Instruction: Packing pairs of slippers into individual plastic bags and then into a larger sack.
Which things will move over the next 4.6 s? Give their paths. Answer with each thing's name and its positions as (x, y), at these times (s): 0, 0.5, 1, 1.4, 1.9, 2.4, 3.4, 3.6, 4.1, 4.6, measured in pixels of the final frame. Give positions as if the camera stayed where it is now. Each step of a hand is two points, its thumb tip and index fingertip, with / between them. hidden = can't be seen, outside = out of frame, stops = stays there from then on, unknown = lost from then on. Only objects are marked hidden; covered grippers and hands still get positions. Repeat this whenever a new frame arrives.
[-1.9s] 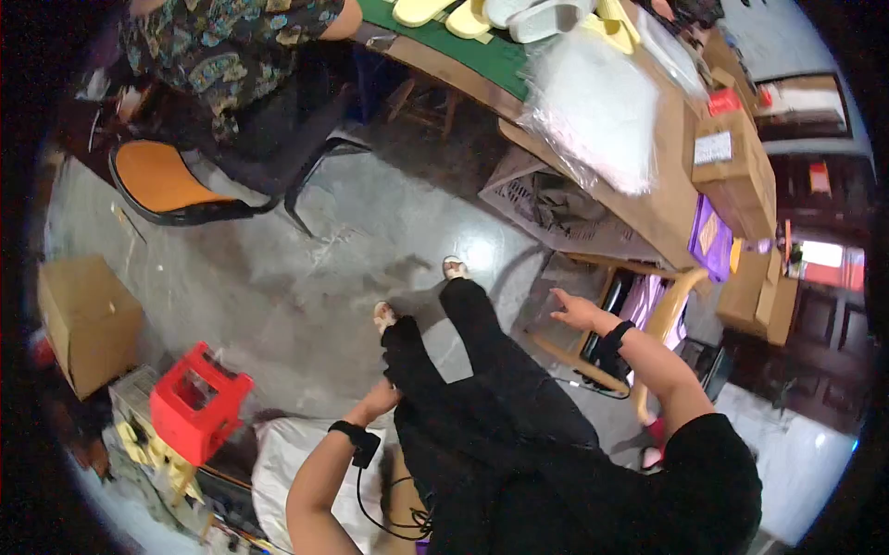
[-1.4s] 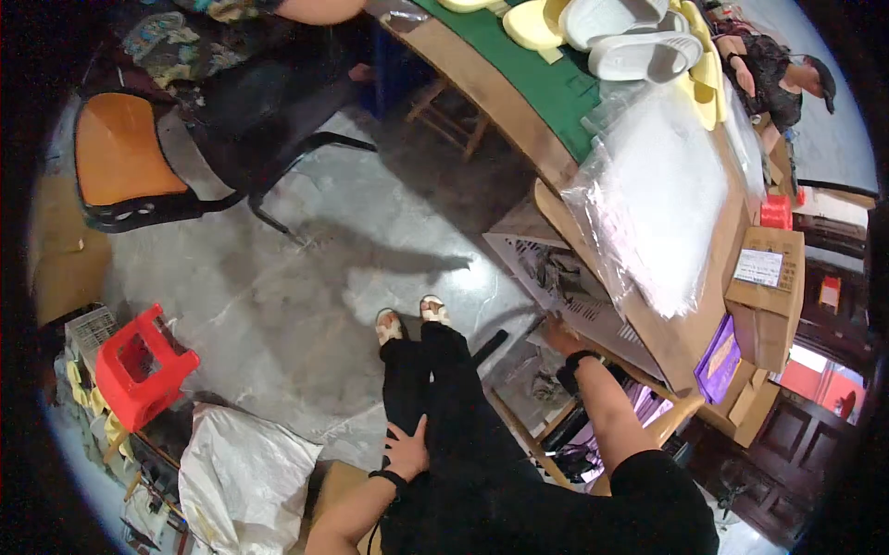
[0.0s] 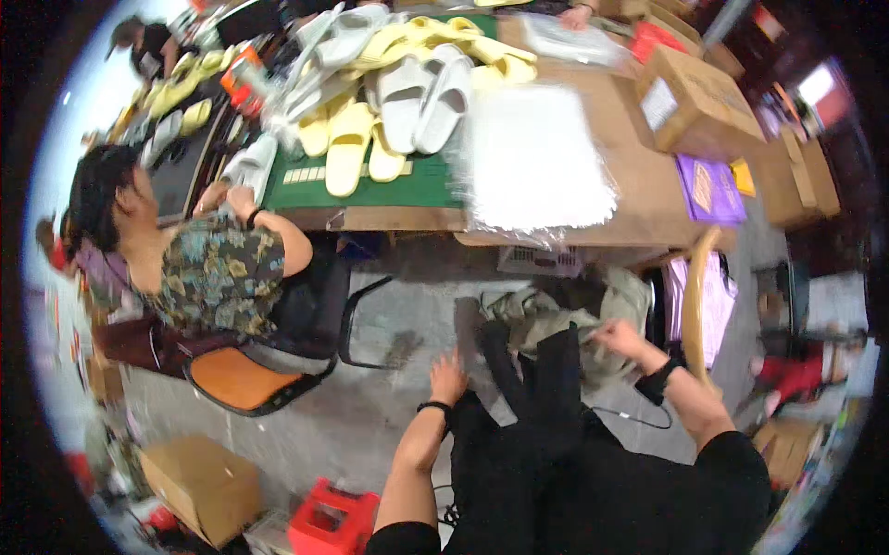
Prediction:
green woven sack: (569, 322) (641, 400) (612, 405) (683, 359) (715, 312) (701, 308) (687, 303) (689, 308) (675, 304) (682, 307)
left hand: (473, 381)/(461, 351) (526, 298)/(549, 290) (624, 381)/(637, 370) (618, 247)/(626, 242) (695, 247)/(696, 243) (699, 219)/(697, 216) (689, 211)/(689, 214) (689, 220)/(682, 220) (668, 224)/(675, 221) (667, 265)/(682, 277)
right hand: (590, 340)/(600, 343) (746, 396)/(740, 382) (598, 401)/(622, 394) (696, 431)/(694, 430) (708, 400)/(707, 405) (688, 404)/(689, 412) (681, 406)/(671, 400) (673, 404)/(664, 413) (654, 398)/(661, 405) (624, 329)/(631, 326)

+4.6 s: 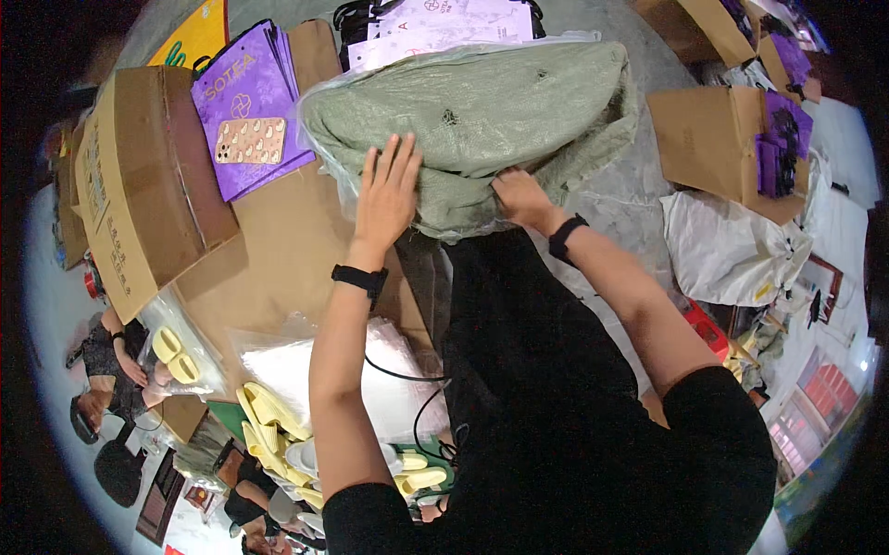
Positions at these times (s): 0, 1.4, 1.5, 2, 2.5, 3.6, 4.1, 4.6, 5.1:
green woven sack: (469, 132) (543, 177) (543, 177) (543, 177) (479, 132) (466, 157) (440, 129) (399, 219) (399, 219)
pair of gray slippers: (353, 541) (353, 541) (353, 541) (353, 541) (353, 541) (353, 541) (353, 541) (353, 541) (371, 527)
left hand: (407, 184)/(422, 153) (578, 392)/(601, 347) (588, 390)/(596, 370) (630, 539)/(616, 529) (521, 234)/(516, 197) (441, 278)/(434, 262) (449, 280)/(416, 265) (421, 422)/(409, 448) (383, 478)/(386, 495)
right hand: (503, 201)/(497, 184) (623, 310)/(587, 295) (647, 338)/(607, 341) (602, 224)/(587, 232) (519, 230)/(513, 200) (335, 130)/(326, 119) (317, 83)/(338, 87) (350, 324)/(330, 314) (407, 474)/(372, 463)

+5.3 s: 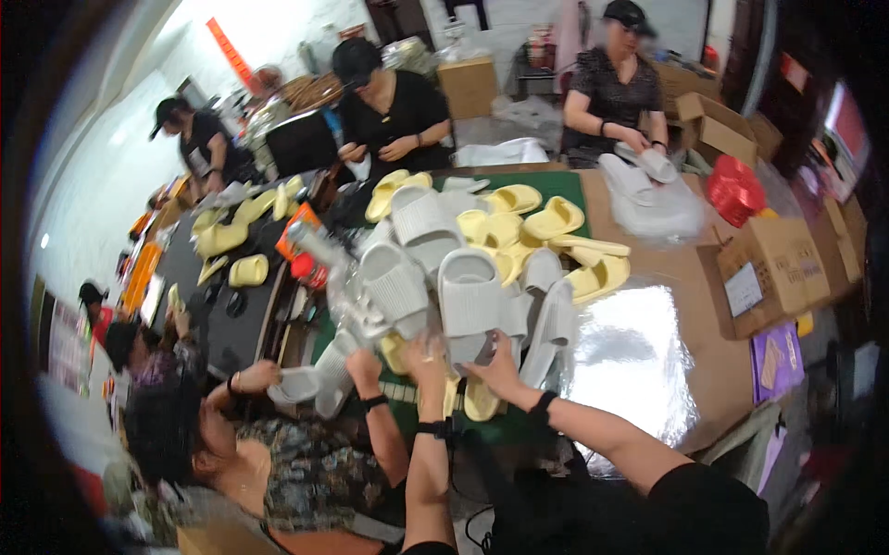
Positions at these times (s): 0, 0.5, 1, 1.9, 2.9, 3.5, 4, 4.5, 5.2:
pair of yellow slippers: (465, 391) (465, 391) (465, 391) (463, 370) (502, 389) (508, 393) stops
pair of gray slippers: (438, 294) (489, 282) (573, 206) (611, 226) (634, 261) stops
pair of gray slippers: (539, 319) (539, 319) (539, 319) (539, 319) (543, 301) (581, 307) (601, 217) (551, 185) (516, 191)
pair of gray slippers: hidden hidden hidden (471, 272) (471, 272) (480, 303) (545, 229) (580, 270) (580, 270)
left hand: (439, 343)/(421, 336) (453, 300)/(444, 289) (549, 221)/(541, 210) (443, 372)/(410, 375) (465, 405)/(468, 397) (466, 296)/(435, 261) (471, 280)/(463, 261) (470, 377)/(457, 357) (485, 408)/(470, 395)
right hand: (468, 365)/(499, 332) (516, 310)/(527, 286) (614, 194)/(623, 180) (626, 200)/(625, 201) (538, 310)/(540, 301) (595, 345)/(594, 314) (635, 209)/(623, 182) (607, 176)/(610, 162) (561, 157)/(554, 138)

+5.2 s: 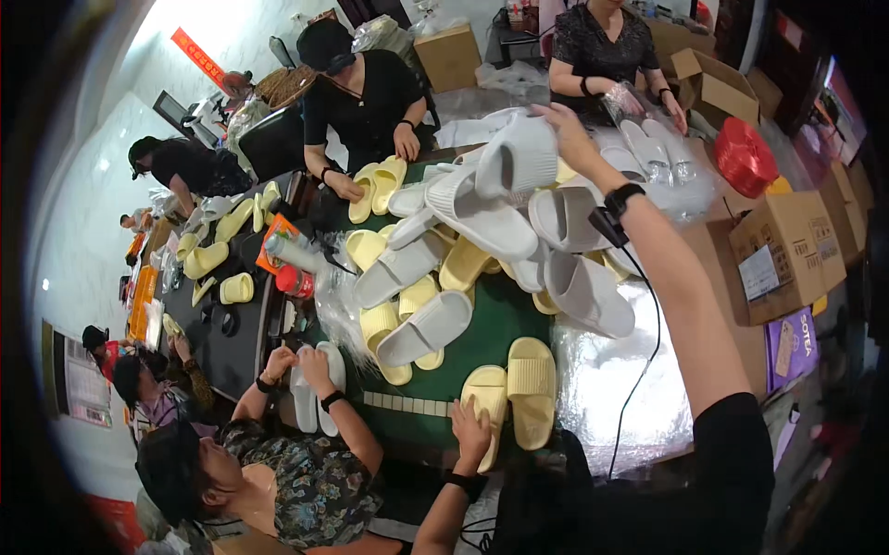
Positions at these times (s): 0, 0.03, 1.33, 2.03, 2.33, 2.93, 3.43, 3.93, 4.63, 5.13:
pair of yellow slippers: (508, 400) (510, 398) (539, 440) (689, 408) (670, 400) (678, 394) (681, 390) (675, 387) (663, 381) (643, 374)
pair of gray slippers: (500, 183) (501, 188) (540, 206) stops
pair of gray slippers: (579, 259) (579, 259) (579, 259) (579, 259) (581, 268) (559, 282) (562, 306) stops
left hand: (488, 411)/(472, 397) (489, 410)/(472, 396) (473, 431)/(475, 423) (667, 386)/(667, 395) (593, 319)/(570, 318) (518, 303)/(511, 297) (572, 352)/(571, 327) (597, 371)/(599, 354) (603, 430)/(604, 412) (606, 425)/(608, 408)
right hand: (555, 133)/(544, 111) (545, 132)/(533, 110) (671, 396)/(672, 387) (687, 382)/(684, 371) (683, 382)/(700, 367) (658, 408)/(692, 388) (665, 395)/(681, 386) (654, 404)/(660, 391) (653, 380)/(650, 365) (627, 380)/(630, 364)

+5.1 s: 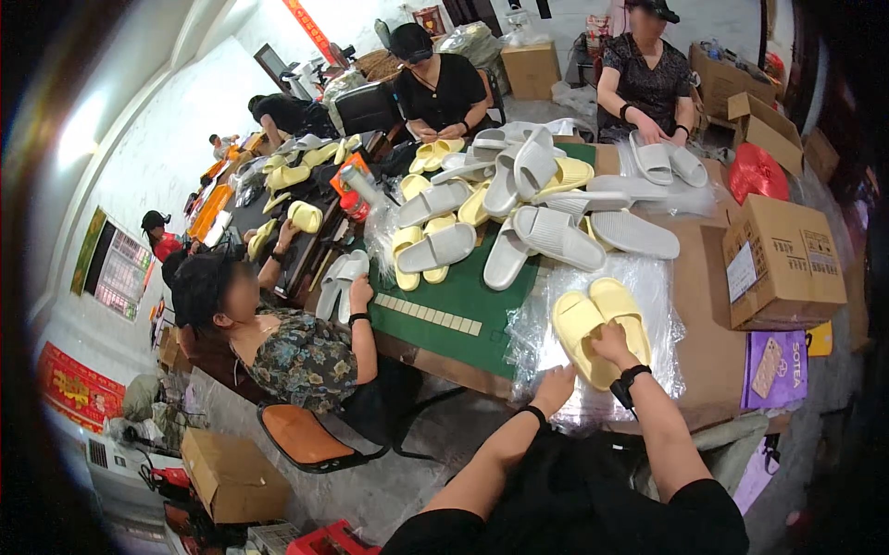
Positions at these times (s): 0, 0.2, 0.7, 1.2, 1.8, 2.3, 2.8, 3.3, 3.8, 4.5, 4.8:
pair of yellow slippers: (600, 330) (619, 342) (613, 433) (616, 415) (640, 398) (667, 343) (692, 324) stops
pair of gray slippers: (435, 228) (435, 228) (435, 228) (435, 228) (435, 228) (435, 228) (435, 228) (435, 228) (435, 228) (434, 255) (546, 300)
clear plastic bag: (590, 340) (581, 348) (604, 329) (608, 328) (609, 330) (668, 359) (692, 341) (699, 337) stops
left hand: (565, 385)/(571, 370) (561, 386)/(570, 375) (583, 370)/(579, 370) (583, 372)/(592, 361) (604, 395)/(621, 381) (627, 466)/(649, 462) (573, 373)/(563, 344) (560, 350)/(534, 333) (505, 285)/(471, 270) (450, 251)/(444, 247) (551, 332)/(558, 324)
right hand: (590, 341)/(597, 330) (630, 348)/(626, 339) (634, 457)/(616, 443) (625, 436)/(619, 420) (628, 413)/(635, 409) (651, 357)/(656, 361) (698, 386)/(704, 373) (618, 377)/(649, 362) (572, 377)/(593, 347) (509, 350)/(537, 313) (560, 344)/(577, 326)

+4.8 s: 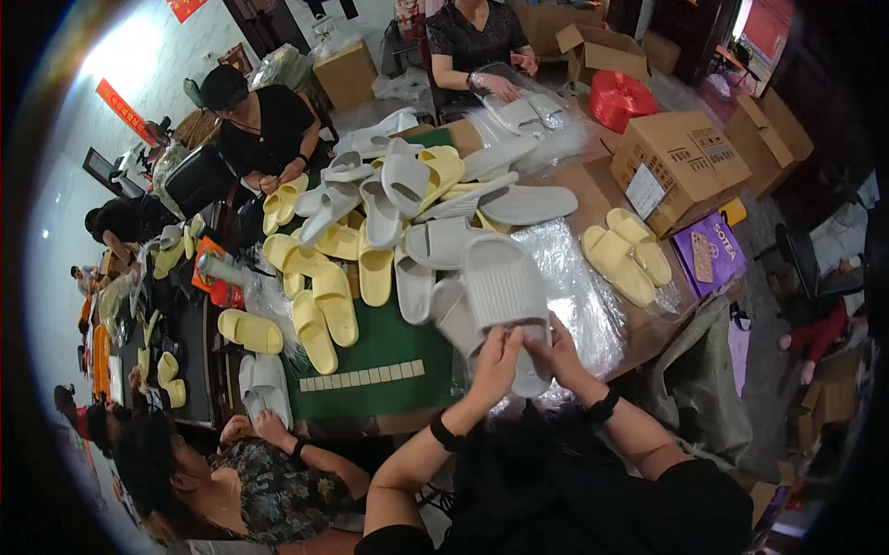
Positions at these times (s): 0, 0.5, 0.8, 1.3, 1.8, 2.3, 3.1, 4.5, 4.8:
pair of gray slippers: (433, 259) (433, 259) (433, 259) (433, 259) (433, 259) (433, 259) (433, 259) (432, 243) (470, 260)
pair of gray slippers: (493, 308) (543, 306) (542, 305) (599, 364) (607, 392) (596, 373) (598, 310) (625, 238) (625, 238)
clear plastic bag: hidden (524, 332) (529, 328) (527, 316) (538, 318) (550, 326) (600, 319) (633, 253) (633, 253)
left hand: (519, 339)/(519, 326) (532, 393)/(535, 374) (532, 392)/(534, 371) (514, 378)/(516, 368) (556, 358)/(557, 352) (584, 395)/(597, 377) (577, 386)/(559, 343) (449, 254)/(436, 253) (475, 306)/(458, 282)
right hand: (526, 342)/(530, 316) (580, 300)/(587, 273) (537, 327)/(538, 302) (617, 366)/(607, 356) (611, 403)/(612, 399) (590, 399)/(594, 390) (604, 315)/(609, 303) (604, 361)/(603, 348) (593, 327)/(596, 302)

